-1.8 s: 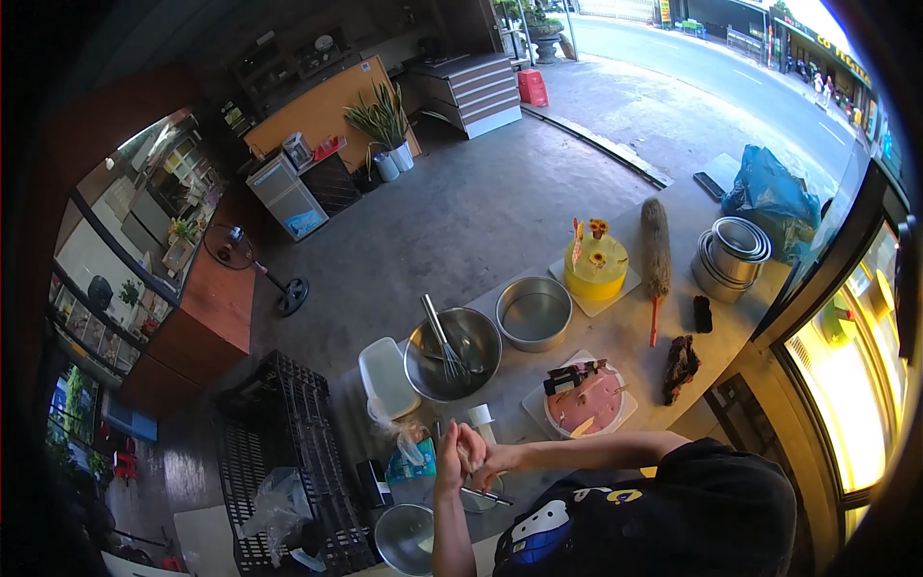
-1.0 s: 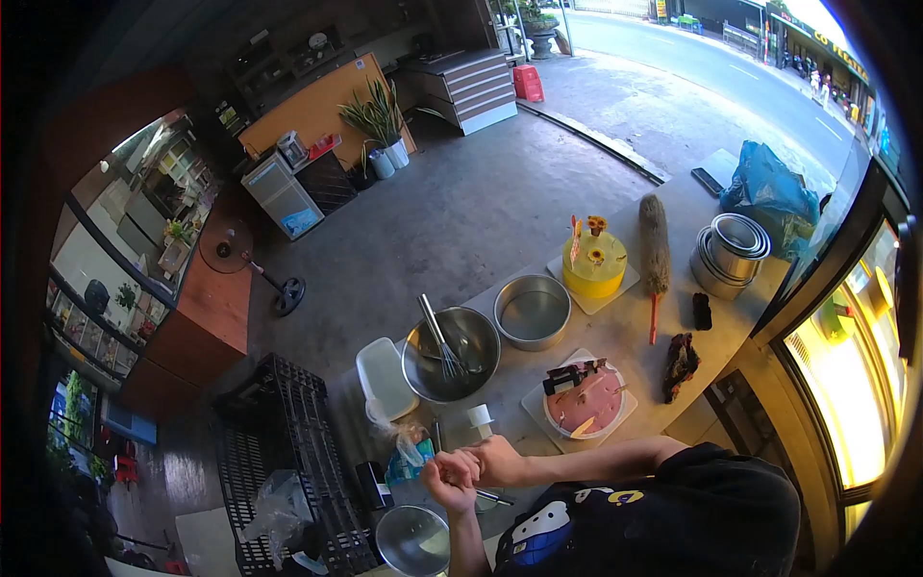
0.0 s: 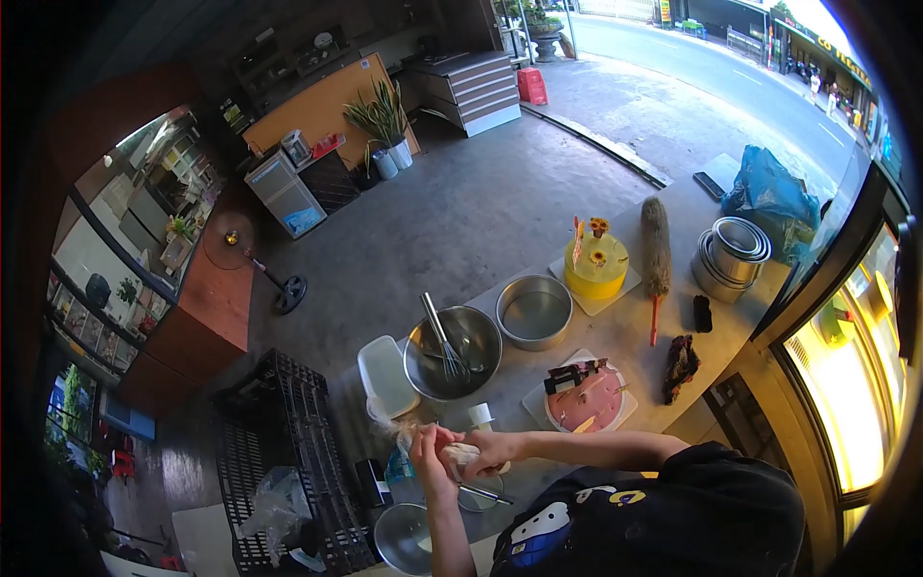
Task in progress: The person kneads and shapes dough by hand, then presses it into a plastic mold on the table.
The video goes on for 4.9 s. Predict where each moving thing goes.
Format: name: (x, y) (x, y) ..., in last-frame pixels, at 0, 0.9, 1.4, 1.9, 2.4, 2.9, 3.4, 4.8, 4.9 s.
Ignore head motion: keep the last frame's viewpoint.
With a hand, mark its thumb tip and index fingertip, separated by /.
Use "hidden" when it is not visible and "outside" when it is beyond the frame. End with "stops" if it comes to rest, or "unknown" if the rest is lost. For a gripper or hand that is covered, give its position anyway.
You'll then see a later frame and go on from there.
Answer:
pale lump of dough: (460, 456) (452, 477) (461, 473) (494, 472) (475, 464) (476, 444) (477, 468) (490, 461) (489, 462)
left hand: (429, 428)/(445, 437) (421, 440)/(422, 462) (425, 439)/(444, 454) (460, 440)/(475, 464) (441, 436)/(462, 448) (491, 432)/(485, 427) (424, 440)/(460, 448) (441, 442)/(465, 440) (458, 441)/(478, 439)
right hand: (470, 480)/(469, 474) (455, 489)/(458, 472) (460, 486)/(463, 494) (500, 499)/(490, 488) (474, 479)/(471, 467) (479, 460)/(476, 443) (500, 494)/(487, 483) (489, 481)/(492, 478) (491, 479)/(495, 471)

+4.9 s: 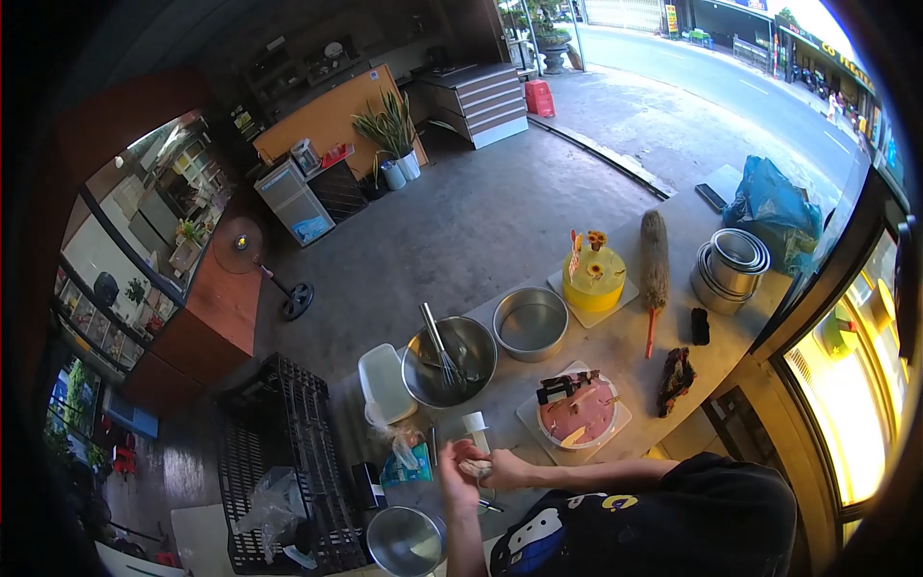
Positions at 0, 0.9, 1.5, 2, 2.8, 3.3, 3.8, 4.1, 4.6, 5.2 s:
left hand: (446, 445)/(465, 444) (448, 431)/(470, 436) (466, 450)/(490, 449) (474, 444)/(484, 442) (490, 451)/(482, 441) (480, 467)/(476, 455) (498, 475)/(471, 432) (499, 490)/(478, 455) (498, 487)/(479, 465) (490, 470)/(478, 453)
right hand: (478, 483)/(483, 477) (479, 480)/(483, 480) (486, 479)/(476, 470) (478, 460)/(474, 458) (481, 470)/(482, 460) (481, 457)/(490, 485) (470, 424)/(453, 460) (469, 432)/(458, 463) (470, 444)/(470, 466) (464, 439)/(467, 463)

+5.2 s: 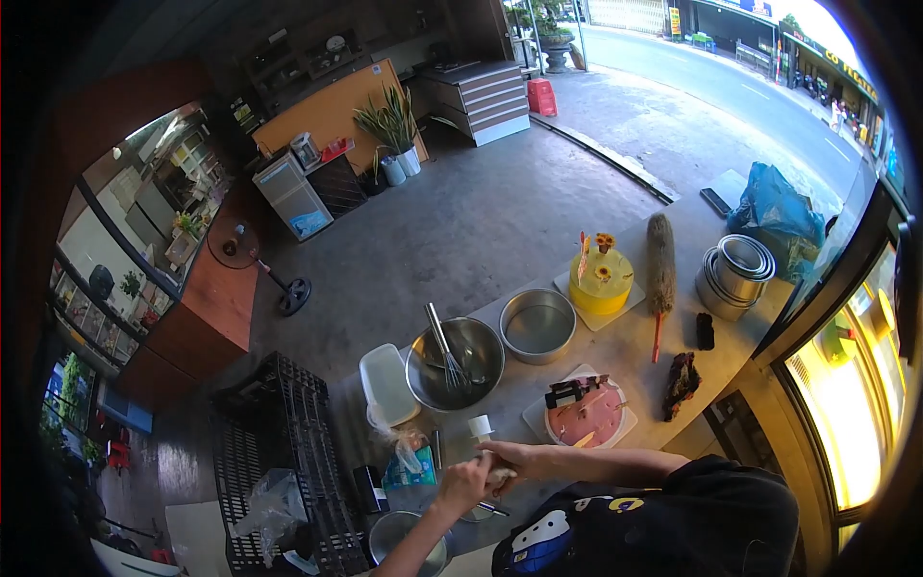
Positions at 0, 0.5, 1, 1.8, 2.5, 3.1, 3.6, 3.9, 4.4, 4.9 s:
pale lump of dough: (498, 476) (486, 463) (490, 465) (475, 461) (484, 477) (474, 489) (475, 464) (481, 452) (483, 440) (469, 443)
left hand: (502, 478)/(489, 460) (497, 470)/(482, 448) (487, 465)/(479, 450) (441, 473)/(446, 453) (488, 467)/(477, 463) (439, 469)/(455, 479) (472, 459)/(464, 448) (459, 462)/(455, 447) (477, 451)/(469, 440) (472, 441)/(459, 423)
right hand: (476, 446)/(478, 470) (475, 446)/(475, 472) (476, 444)/(490, 476) (469, 476)/(471, 476) (481, 445)/(479, 483) (482, 453)/(469, 498) (469, 445)/(459, 459) (481, 425)/(471, 443) (482, 415)/(477, 435) (473, 411)/(456, 435)

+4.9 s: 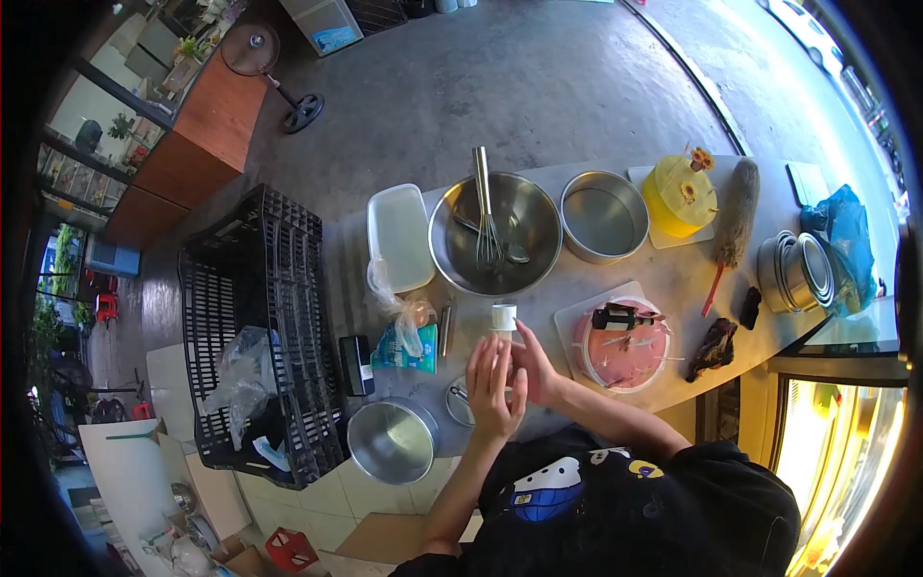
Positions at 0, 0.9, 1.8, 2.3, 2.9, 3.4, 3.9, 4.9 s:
pale lump of dough: (509, 368) (455, 357) (494, 364) (477, 368) (460, 394) (462, 396) (496, 356) (509, 361)
white plastic tube-shaped mold: (505, 329) (505, 329) (505, 329) (505, 329) (505, 329) (537, 314) (546, 322) (546, 322)
left hand: (518, 371)/(508, 344) (443, 334)/(451, 353) (467, 364)/(468, 360) (458, 348)/(480, 345) (462, 373)/(463, 380) (464, 381)/(465, 389) (501, 334)/(492, 339) (490, 324)/(490, 330)
right hand: (522, 320)/(490, 346) (498, 328)/(468, 356) (491, 325)/(493, 349) (476, 344)/(469, 343) (505, 372)/(503, 352) (524, 351)/(533, 340) (525, 359)/(533, 342) (512, 373)/(519, 358)

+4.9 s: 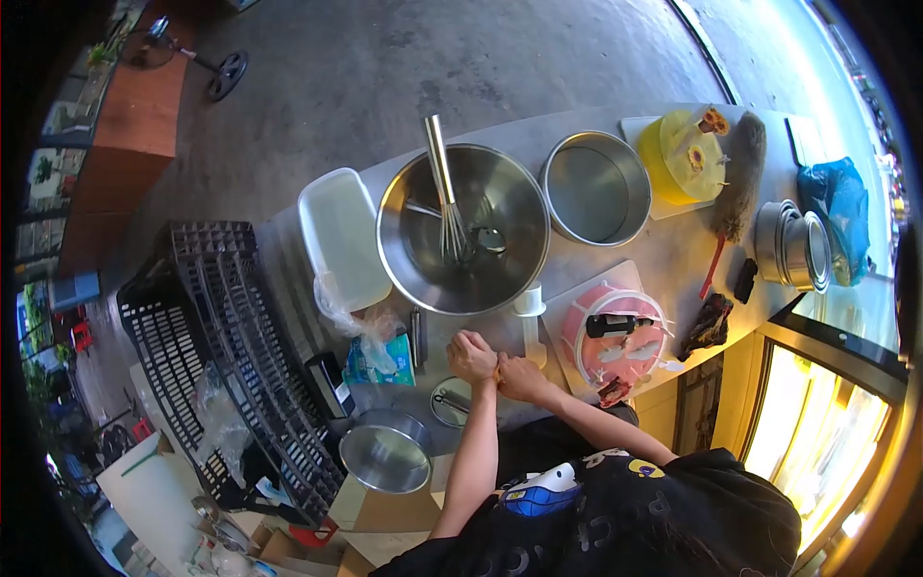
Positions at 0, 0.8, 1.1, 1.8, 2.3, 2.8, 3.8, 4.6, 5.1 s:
pale lump of dough: (493, 369) (476, 370) (474, 367) (479, 372) (481, 363) (484, 368) (488, 373) (482, 372) (466, 370)
left hand: (468, 331)/(468, 337) (431, 402)/(439, 402) (428, 392)/(437, 394) (417, 376)/(423, 376) (441, 329)/(445, 337) (444, 324)/(448, 333) (430, 354)/(435, 357) (444, 331)/(446, 336) (404, 407)/(417, 403)
right hand: (498, 381)/(504, 362) (482, 334)/(488, 327) (492, 322)/(497, 313) (495, 319)/(498, 312) (505, 333)/(507, 326) (497, 351)/(500, 356) (483, 363)/(490, 376) (499, 341)/(507, 350) (495, 328)/(506, 325)

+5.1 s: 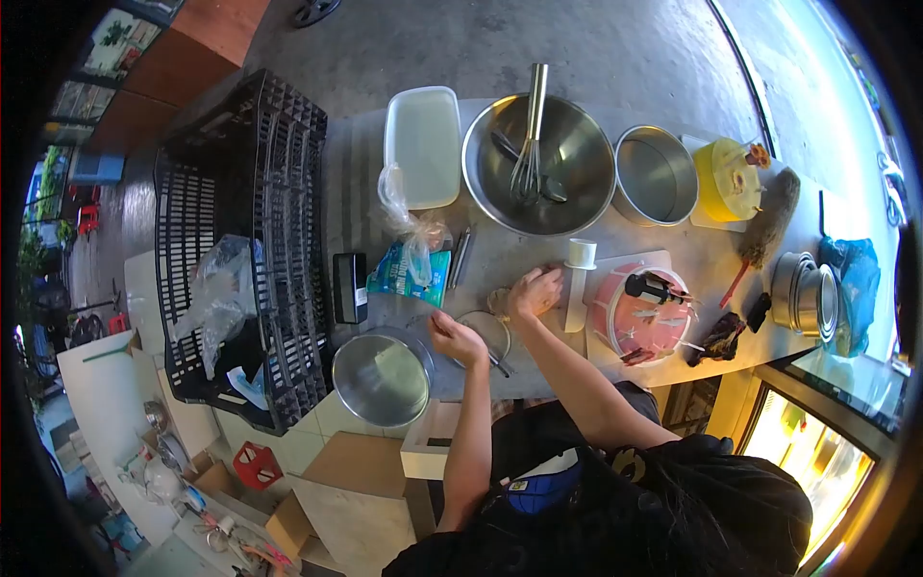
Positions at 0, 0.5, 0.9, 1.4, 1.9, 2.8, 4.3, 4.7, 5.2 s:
pale lump of dough: (500, 301) (498, 298) (499, 293) (512, 296) (527, 300) (503, 298) (555, 351) (567, 343) (579, 335)
left hand: (433, 313)/(445, 317) (454, 300)/(464, 311) (438, 275)/(445, 284) (459, 282)/(464, 290) (503, 258)/(502, 265) (483, 258)/(478, 260) (475, 370)/(475, 366) (526, 377)/(528, 355) (606, 326)/(597, 309)
right hand: (540, 267)/(550, 269) (537, 253)/(545, 255) (534, 247)/(540, 246) (554, 268)/(544, 277) (547, 276)/(532, 302) (548, 298)/(538, 308) (557, 314)/(553, 336) (578, 304)/(558, 320) (581, 300)/(550, 315)

